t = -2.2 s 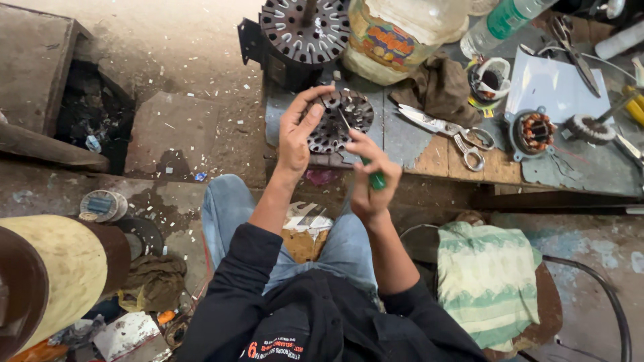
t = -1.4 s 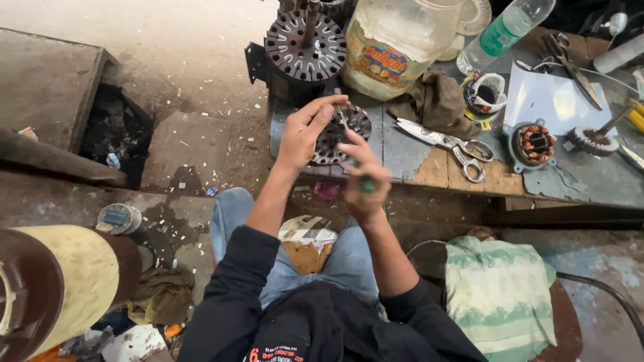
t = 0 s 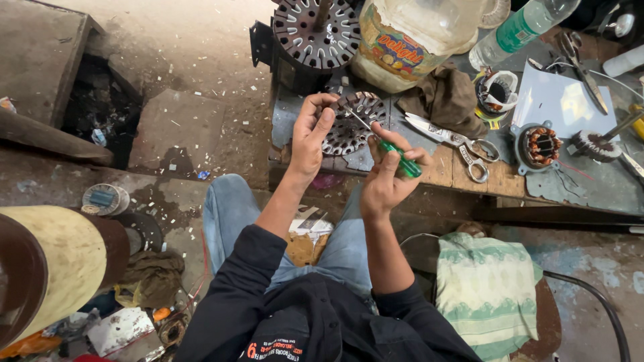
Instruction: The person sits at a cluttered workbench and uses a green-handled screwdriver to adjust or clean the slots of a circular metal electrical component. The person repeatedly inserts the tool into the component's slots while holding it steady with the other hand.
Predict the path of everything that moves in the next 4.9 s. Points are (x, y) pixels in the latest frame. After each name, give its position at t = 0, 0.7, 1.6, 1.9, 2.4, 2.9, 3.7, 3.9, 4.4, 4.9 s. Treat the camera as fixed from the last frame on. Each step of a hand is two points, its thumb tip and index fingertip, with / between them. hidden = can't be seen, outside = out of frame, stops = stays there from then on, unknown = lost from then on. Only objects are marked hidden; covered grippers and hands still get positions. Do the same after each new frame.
green-handled screwdriver: (382, 142) (369, 142) (354, 132) (381, 153) (373, 147) (366, 137) (376, 132) (371, 131) (373, 138) (372, 142)
left hand: (331, 110)/(334, 100) (329, 110)/(336, 96) (330, 112)/(330, 88) (330, 114)/(338, 98) (322, 116)/(331, 100) (303, 65)/(290, 43) (321, 112)/(328, 96) (322, 111)/(328, 95) (323, 118)/(323, 97) (326, 117)/(332, 97)
right hand: (395, 152)/(406, 152) (372, 150)/(392, 151) (348, 142)/(371, 142) (381, 157)/(404, 159) (365, 151)/(389, 151) (359, 137)/(380, 136) (370, 141)/(394, 138) (363, 144)/(386, 142) stops

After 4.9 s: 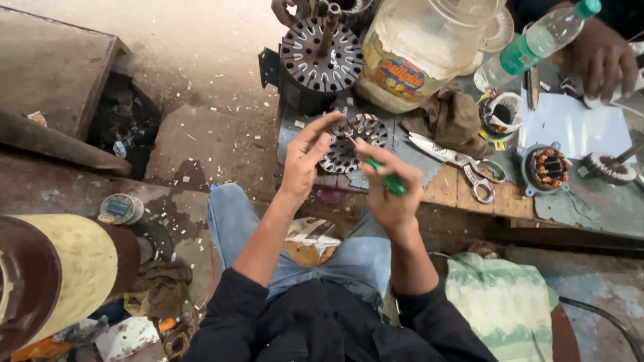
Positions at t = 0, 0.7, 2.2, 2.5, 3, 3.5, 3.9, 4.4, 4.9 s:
green-handled screwdriver: (371, 162) (388, 169) (386, 176) (387, 161) (384, 157) (402, 158) (394, 153) (353, 156) (388, 165)
left hand: (328, 134)/(336, 115) (329, 133)/(340, 117) (326, 134)/(339, 119) (326, 133)/(338, 117) (332, 135)/(337, 111) (337, 126)/(342, 114) (341, 130)/(341, 115) (343, 128)/(340, 108) (344, 120)/(350, 109)
right hand: (364, 164)/(383, 164) (390, 176)/(411, 179) (388, 183)/(406, 187) (394, 167)/(409, 171) (383, 160)/(401, 163) (417, 163)/(427, 161) (408, 157)/(419, 155) (346, 163)/(364, 169) (393, 173)/(409, 177)

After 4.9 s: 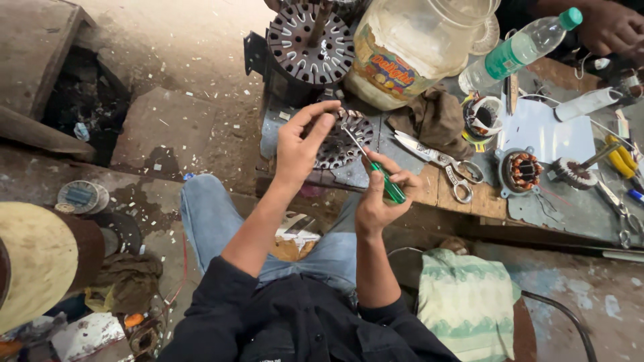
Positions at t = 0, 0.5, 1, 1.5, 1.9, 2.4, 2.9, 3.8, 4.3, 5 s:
green-handled screwdriver: (373, 164) (372, 161) (366, 159) (370, 155) (373, 147) (369, 156) (368, 155) (350, 171) (360, 177) (371, 172)
left hand: (330, 117)/(336, 106) (318, 113)/(331, 108) (315, 112)/(331, 107) (315, 113)/(331, 109) (316, 113)/(331, 110) (316, 115)/(329, 106) (316, 112)/(329, 105) (313, 110)/(335, 110) (320, 116)/(336, 109) (319, 117)/(335, 112)
right hand: (378, 172)/(393, 176) (374, 166)/(392, 171) (360, 162)/(384, 165) (361, 158)/(388, 162) (363, 150)/(391, 149) (358, 157)/(385, 157) (359, 156)/(387, 157) (344, 172)/(359, 187) (352, 181)/(371, 188) (366, 178)/(387, 184)

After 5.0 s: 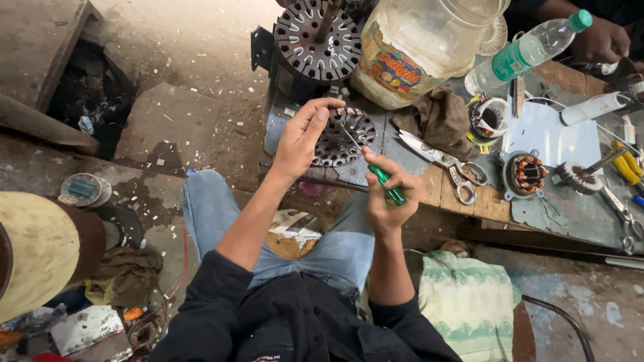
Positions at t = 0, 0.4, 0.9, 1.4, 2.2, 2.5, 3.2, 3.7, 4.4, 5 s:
green-handled screwdriver: (374, 167) (375, 165) (375, 159) (414, 205) (355, 149) (383, 189) (428, 153) (473, 212) (412, 170) (392, 150)
left hand: (324, 110)/(339, 106) (324, 111)/(339, 107) (323, 110)/(338, 108) (325, 110)/(339, 108) (320, 110)/(338, 104) (320, 109)/(338, 104) (354, 118)/(353, 100) (340, 120)/(338, 105) (318, 123)/(330, 111) (319, 124)/(331, 112)
right hand: (369, 174)/(390, 180) (371, 173)/(392, 179) (373, 166)/(394, 172) (398, 179)/(410, 184) (352, 131)/(360, 125) (372, 164)/(379, 162) (427, 154)/(431, 139) (492, 207)/(470, 204) (416, 173)/(448, 175) (398, 153)/(426, 158)

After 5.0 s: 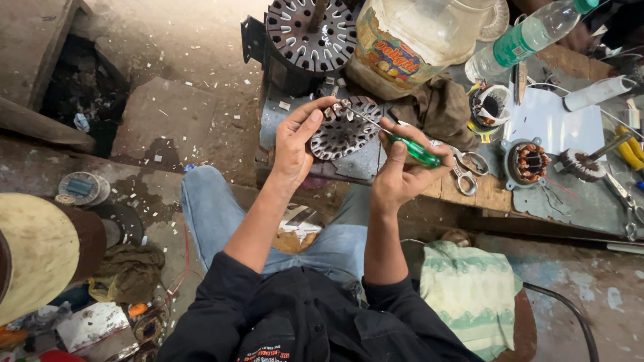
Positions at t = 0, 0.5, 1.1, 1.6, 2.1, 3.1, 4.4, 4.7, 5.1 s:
green-handled screwdriver: (393, 138) (391, 138) (386, 141) (383, 154) (386, 146) (368, 129) (398, 138) (384, 142) (382, 145)
left hand: (318, 114)/(330, 101) (317, 113)/(330, 101) (317, 113)/(329, 100) (316, 110)/(330, 95) (317, 113)/(330, 102) (317, 112)/(330, 94) (320, 115)/(336, 103) (316, 111)/(332, 101) (275, 94)/(268, 81)
right hand: (400, 141)/(427, 145) (398, 143)/(423, 148) (388, 146)/(412, 153) (382, 159)/(404, 169) (396, 151)/(418, 152) (361, 130)/(390, 137) (406, 143)/(426, 148) (381, 143)/(403, 151) (384, 155)/(406, 162)

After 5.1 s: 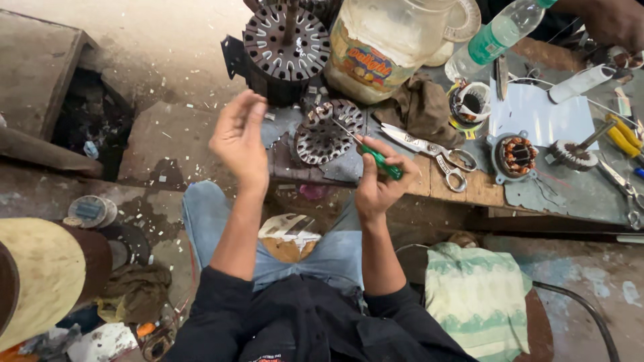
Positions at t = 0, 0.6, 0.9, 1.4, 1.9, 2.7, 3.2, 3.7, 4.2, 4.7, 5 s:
green-handled screwdriver: (366, 149) (368, 151) (367, 152) (373, 145) (376, 147) (369, 150) (367, 151) (336, 160) (328, 147) (329, 161) (359, 160)
left hand: (262, 107)/(255, 96) (332, 107)/(337, 99) (318, 110)/(325, 105) (317, 113)/(328, 111) (306, 118)/(319, 112) (305, 120)/(318, 115) (305, 121)/(319, 116) (305, 120)/(313, 102) (303, 117)/(312, 99) (302, 120)/(308, 99) (302, 120)/(316, 112)
right hand: (370, 158)/(391, 163) (367, 155)/(390, 161) (361, 155)/(387, 160) (377, 151)/(403, 157) (381, 150)/(405, 155) (372, 154)/(395, 161) (371, 155)/(394, 163) (329, 157)/(341, 169) (326, 148)/(333, 156) (326, 152)/(334, 163) (356, 165)/(378, 172)

